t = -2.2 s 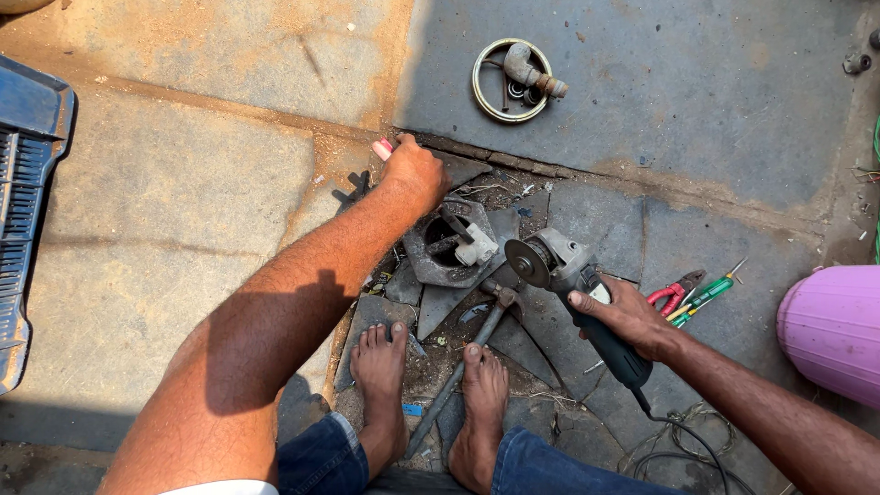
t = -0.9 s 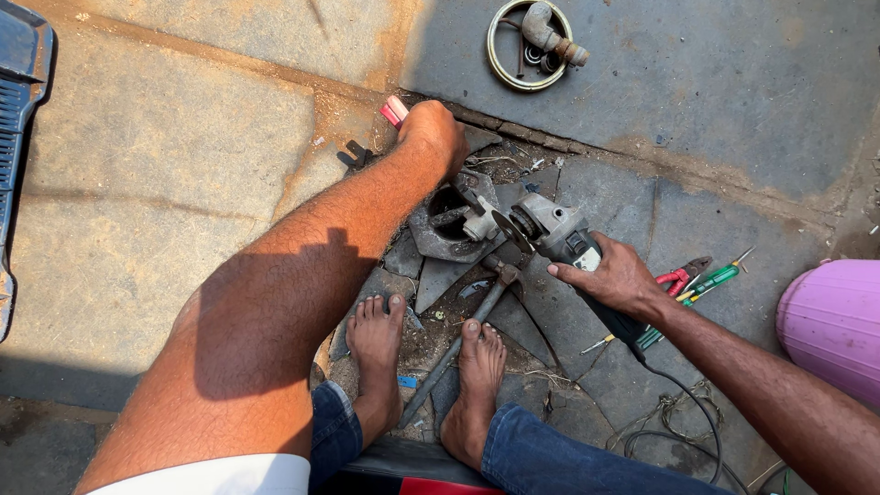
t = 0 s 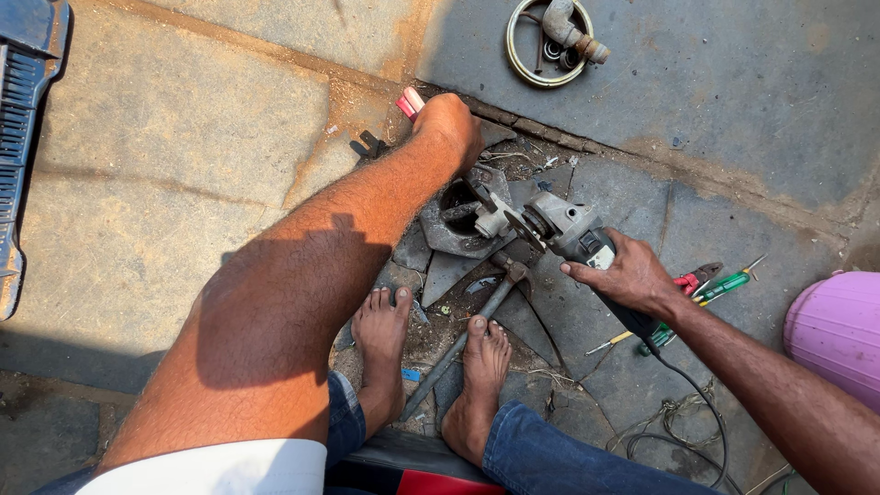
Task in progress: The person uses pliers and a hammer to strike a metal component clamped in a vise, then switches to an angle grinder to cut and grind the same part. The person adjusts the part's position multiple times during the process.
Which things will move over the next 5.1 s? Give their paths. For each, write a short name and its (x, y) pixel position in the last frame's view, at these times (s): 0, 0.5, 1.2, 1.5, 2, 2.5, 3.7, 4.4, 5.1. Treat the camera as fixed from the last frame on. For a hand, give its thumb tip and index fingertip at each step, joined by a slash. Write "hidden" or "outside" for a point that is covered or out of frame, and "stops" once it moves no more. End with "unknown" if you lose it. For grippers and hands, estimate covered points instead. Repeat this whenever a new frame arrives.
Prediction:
pliers with red and white handles: (448, 146) (447, 147) (448, 148) (449, 147) (450, 149) (452, 150) (449, 157) (447, 161) (449, 164)
left hand: (448, 156)/(444, 148) (450, 156)/(448, 151) (452, 158)/(448, 151) (449, 158)/(448, 151) (448, 158)/(447, 151) (449, 158)/(449, 150) (447, 163)/(445, 154) (445, 173)/(442, 159) (443, 180)/(440, 160)
right hand: (570, 271)/(598, 247) (570, 270)/(605, 238) (572, 270)/(608, 236) (572, 268)/(609, 236) (574, 267)/(612, 233) (576, 268)/(612, 233) (577, 269)/(620, 232) stops

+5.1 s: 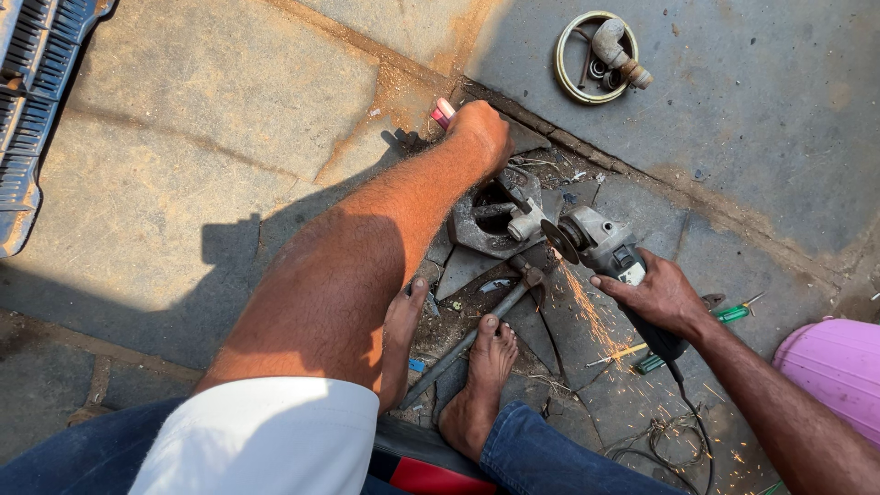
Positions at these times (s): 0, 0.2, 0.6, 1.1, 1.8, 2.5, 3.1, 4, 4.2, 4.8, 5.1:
pliers with red and white handles: (484, 158) (483, 159) (483, 162) (483, 162) (481, 163) (479, 166) (480, 163) (479, 169) stops
right hand: (599, 281)/(641, 252) (598, 285)/(638, 257) (601, 295)/(637, 273) (596, 282)/(635, 255) (598, 283)/(633, 261) (596, 285)/(641, 255) (598, 285)/(633, 269) (599, 288)/(633, 268) (598, 286)/(632, 267) (603, 279)/(630, 257) (606, 285)/(648, 256)

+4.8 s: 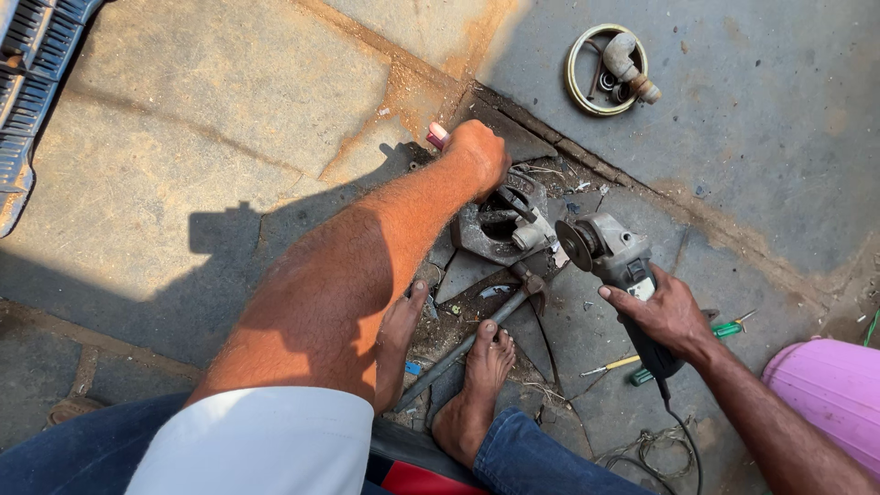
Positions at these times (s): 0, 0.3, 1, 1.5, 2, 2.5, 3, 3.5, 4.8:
right hand: (603, 281)/(629, 260) (606, 287)/(647, 260) (600, 285)/(631, 269) (603, 287)/(631, 269) (603, 289)/(638, 261) (602, 286)/(640, 264) (603, 287)/(646, 259) (602, 285)/(634, 270) (616, 300)/(640, 285)

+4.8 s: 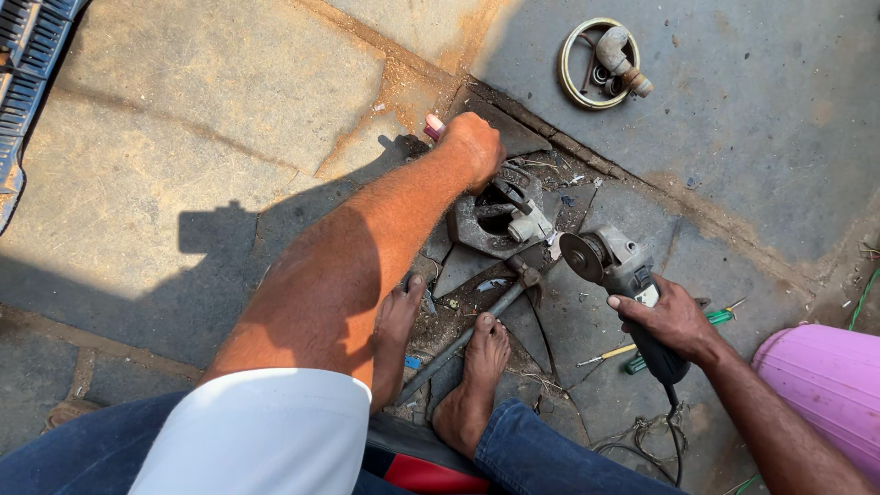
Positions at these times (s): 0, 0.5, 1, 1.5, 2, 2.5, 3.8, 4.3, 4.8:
angle grinder: (637, 287) (654, 292) (669, 300) (672, 302) (667, 298) (662, 294) (658, 304) (648, 294) (613, 294)
pliers with red and white handles: (480, 169) (439, 182) (510, 193) (614, 255) (629, 275) (626, 245) (503, 207) (466, 208) (461, 182)
white pipe tee fitting: (529, 226) (506, 194) (554, 200) (606, 332) (597, 379) (578, 308) (589, 201) (526, 243) (509, 244)
left hand: (470, 179)/(470, 163) (437, 201)/(436, 192) (533, 210)/(531, 189) (651, 256)/(640, 249) (667, 271)/(655, 271) (652, 264)/(640, 263) (502, 233)/(484, 224) (450, 241)/(441, 205) (460, 183)/(460, 174)
right hand: (613, 298)/(636, 284) (632, 299)/(638, 295) (649, 294)/(644, 300) (658, 297)/(648, 307) (649, 295)/(648, 303) (646, 291)/(642, 298) (642, 301)/(638, 314) (627, 298)/(632, 302) (591, 307)/(606, 283)

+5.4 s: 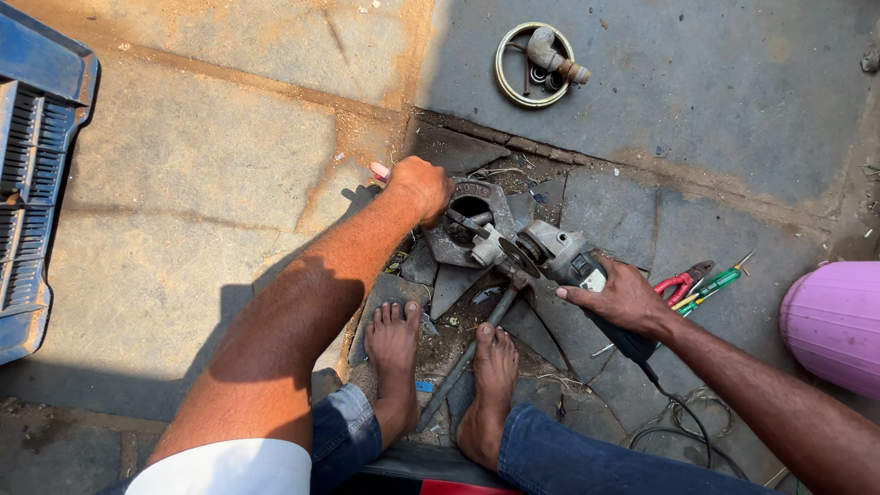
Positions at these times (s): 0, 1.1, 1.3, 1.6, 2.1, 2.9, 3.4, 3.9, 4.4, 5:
angle grinder: (584, 275) (587, 272) (590, 270) (592, 269) (595, 266) (593, 264) (593, 262) (618, 266) (602, 267) (599, 268)
right hand: (562, 294)/(588, 281) (565, 291)/(600, 259) (565, 291)/(600, 261) (567, 290)/(605, 255) (569, 289)/(609, 253) (570, 285)/(612, 248) (567, 283)/(601, 258) (590, 287)/(615, 271) (576, 286)/(611, 258) (576, 289)/(612, 260)

